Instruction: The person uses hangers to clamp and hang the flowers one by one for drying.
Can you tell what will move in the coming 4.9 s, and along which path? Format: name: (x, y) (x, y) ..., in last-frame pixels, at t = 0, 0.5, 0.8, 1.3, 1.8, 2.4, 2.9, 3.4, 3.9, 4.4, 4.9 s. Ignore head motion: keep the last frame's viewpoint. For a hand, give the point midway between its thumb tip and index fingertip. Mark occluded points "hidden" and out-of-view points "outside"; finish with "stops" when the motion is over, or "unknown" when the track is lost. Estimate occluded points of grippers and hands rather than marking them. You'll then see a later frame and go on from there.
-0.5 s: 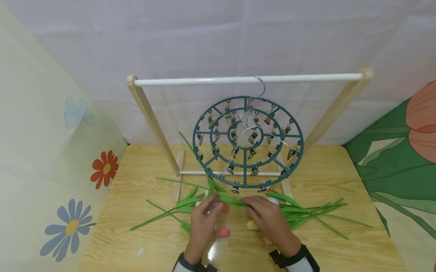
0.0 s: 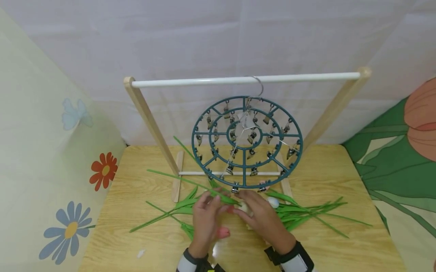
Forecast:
cream white tulip: (204, 187) (200, 186) (201, 185) (205, 183) (205, 182) (207, 181) (207, 184) (213, 180) stops
pink tulip: (184, 224) (184, 224) (184, 224) (184, 224) (184, 224) (184, 224) (184, 224) (184, 224) (184, 224) (187, 220) (188, 210)
left hand: (230, 193) (227, 196) (228, 196) (228, 195) (229, 193) (232, 194) (230, 192) (220, 195) (183, 215) (186, 220) (185, 216)
right hand: (243, 203) (241, 188) (238, 187) (236, 190) (235, 190) (235, 187) (234, 187) (265, 199) (284, 197) (305, 191) (290, 200)

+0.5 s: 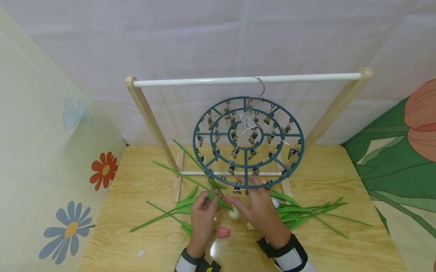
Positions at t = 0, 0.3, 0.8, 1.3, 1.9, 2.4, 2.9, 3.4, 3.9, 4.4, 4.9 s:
cream white tulip: (202, 186) (204, 185) (208, 183) (208, 182) (210, 181) (210, 185) (216, 180) stops
pink tulip: (184, 224) (184, 224) (184, 224) (184, 224) (184, 224) (184, 224) (184, 224) (184, 224) (189, 221) (190, 212) (213, 209)
left hand: (228, 196) (229, 196) (229, 195) (230, 193) (233, 194) (231, 192) (221, 195) (183, 215) (186, 220) (186, 216) (205, 216)
right hand: (242, 188) (239, 187) (237, 190) (236, 190) (236, 187) (235, 187) (265, 199) (284, 197) (305, 191) (291, 200) (280, 205)

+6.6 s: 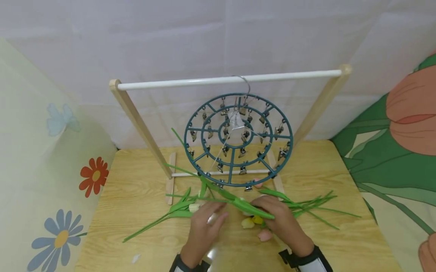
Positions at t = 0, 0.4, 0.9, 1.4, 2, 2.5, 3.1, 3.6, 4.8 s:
pink tulip: (219, 201) (216, 199) (210, 197) (216, 194) (223, 191) (226, 192) (228, 191) (227, 192) (234, 196)
left hand: (237, 210) (241, 204) (236, 205) (234, 203) (234, 200) (235, 198) (237, 198) (237, 199) (184, 206)
right hand: (259, 210) (251, 213) (262, 193) (255, 190) (255, 193) (253, 198) (252, 198) (249, 197) (292, 188)

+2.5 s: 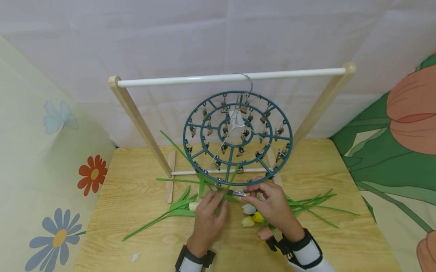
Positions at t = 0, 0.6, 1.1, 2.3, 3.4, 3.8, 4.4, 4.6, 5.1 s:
pink tulip: (226, 190) (229, 190) (227, 191) (235, 195) stops
cream white tulip: (166, 215) (166, 215) (166, 215) (166, 215) (167, 212) (169, 211) (194, 215) (203, 216) (198, 224)
left hand: (236, 196) (237, 196) (237, 197) (183, 204) (177, 212) (180, 212) (202, 214) (213, 216) (208, 224)
right hand: (254, 197) (253, 196) (250, 195) (292, 187) (298, 190) (295, 191) (280, 196) (267, 205) (240, 222)

